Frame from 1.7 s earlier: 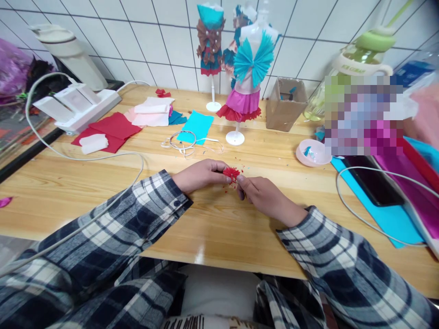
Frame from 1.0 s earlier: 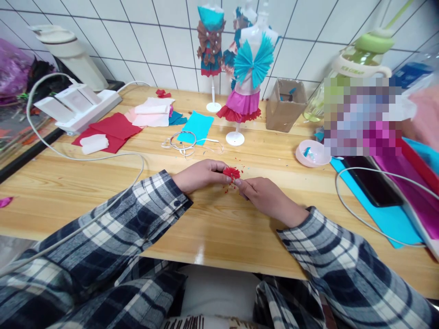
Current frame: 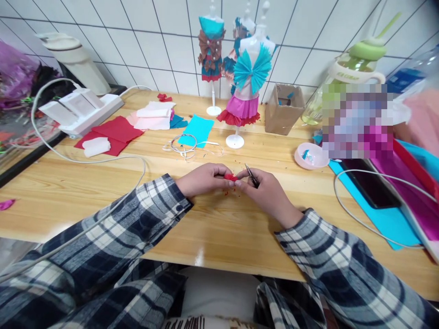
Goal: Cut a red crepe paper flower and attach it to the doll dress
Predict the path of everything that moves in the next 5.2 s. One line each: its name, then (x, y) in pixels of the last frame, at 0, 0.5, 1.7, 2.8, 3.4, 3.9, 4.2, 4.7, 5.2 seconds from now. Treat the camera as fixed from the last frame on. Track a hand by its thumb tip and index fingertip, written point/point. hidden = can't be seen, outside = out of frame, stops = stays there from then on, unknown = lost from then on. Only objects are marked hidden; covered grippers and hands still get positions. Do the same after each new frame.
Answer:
red crepe paper flower: (231, 178) (231, 181) (234, 183) (233, 176) (235, 174) (231, 164) (232, 166) (233, 167) (231, 171)
small black thread snips: (252, 176) (250, 177) (254, 175) (252, 174) (250, 175) (237, 180) stops
left hand: (236, 185)/(233, 186) (232, 189)/(233, 190) (237, 194)/(237, 190) (237, 178)/(235, 182) (238, 176)/(235, 180) (234, 166)/(233, 171) (236, 167)/(236, 172) (235, 169)/(235, 172) (234, 172)/(232, 175)
right hand: (237, 183)/(237, 181) (238, 182)/(239, 186) (242, 182)/(242, 182) (237, 178)/(238, 182) (235, 181)/(238, 185) (239, 175)/(235, 191) (238, 175)/(238, 192) stops

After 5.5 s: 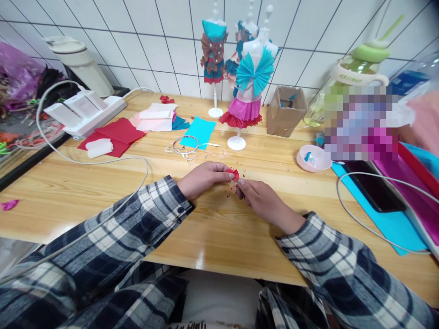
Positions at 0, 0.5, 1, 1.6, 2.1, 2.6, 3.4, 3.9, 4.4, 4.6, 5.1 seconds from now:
small black thread snips: (239, 186) (238, 188) (249, 181) (256, 175) (256, 174) (242, 180) (241, 183) stops
right hand: (238, 179)/(241, 198) (237, 181)/(246, 198) (236, 180)/(239, 190) (238, 179)/(239, 184) (239, 180)/(239, 182) (244, 174)/(239, 194) (241, 176)/(244, 193) (242, 178)/(240, 192) (240, 180)/(244, 197) stops

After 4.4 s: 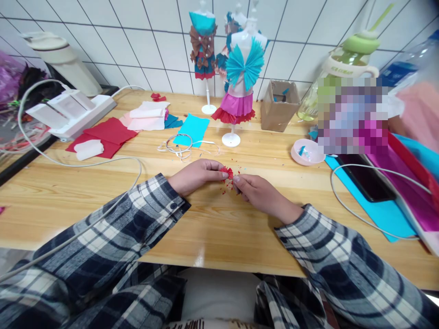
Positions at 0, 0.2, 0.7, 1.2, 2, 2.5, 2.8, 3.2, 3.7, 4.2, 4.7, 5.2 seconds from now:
small black thread snips: (235, 183) (234, 183) (235, 182) (235, 180) (237, 179) (234, 181) (235, 180) (235, 181) (234, 184) (235, 181) (250, 173) (311, 130)
right hand: (234, 177)/(239, 193) (232, 178)/(241, 193) (233, 178)/(241, 193) (234, 175)/(238, 190) (237, 172)/(239, 188) (233, 176)/(240, 190) (234, 175)/(242, 190) (234, 176)/(237, 191) (231, 179)/(239, 194) (233, 177)/(241, 193) (231, 179)/(233, 180) (311, 137)/(310, 128)

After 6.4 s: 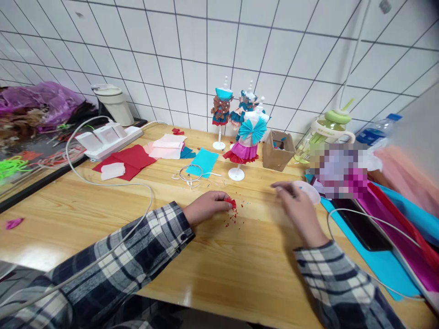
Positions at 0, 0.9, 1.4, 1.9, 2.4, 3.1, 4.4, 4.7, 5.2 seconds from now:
small black thread snips: hidden (258, 207) (259, 209) (264, 205) (258, 208) (256, 207) (244, 207) (241, 211) (240, 212)
left hand: (235, 208)/(232, 209) (240, 212)/(243, 208) (240, 214)/(237, 215) (240, 216)/(243, 207) (240, 218)/(237, 218) (240, 214)/(239, 215) (235, 200)/(235, 200) stops

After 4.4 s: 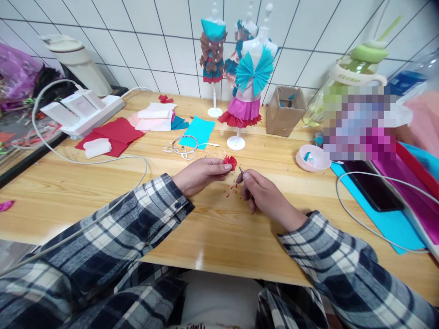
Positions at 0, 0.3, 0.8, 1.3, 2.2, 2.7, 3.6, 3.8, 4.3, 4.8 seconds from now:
red crepe paper flower: (230, 163) (231, 165) (229, 164) (231, 166) (233, 173) (233, 174) (232, 169) (232, 169) (232, 169) (232, 173)
left hand: (233, 168)/(233, 169) (235, 169)/(234, 170) (234, 168)/(234, 169) (237, 171)/(236, 172) (237, 178)/(238, 181) (237, 180)/(241, 181) (236, 173)/(237, 176) (236, 174)/(238, 176) (236, 174)/(237, 175) (235, 179)/(238, 180)
right hand: (244, 175)/(239, 186) (244, 176)/(241, 191) (242, 177)/(242, 194) (240, 176)/(242, 194) (244, 175)/(243, 196) (242, 176)/(247, 196) (242, 177)/(244, 194) stops

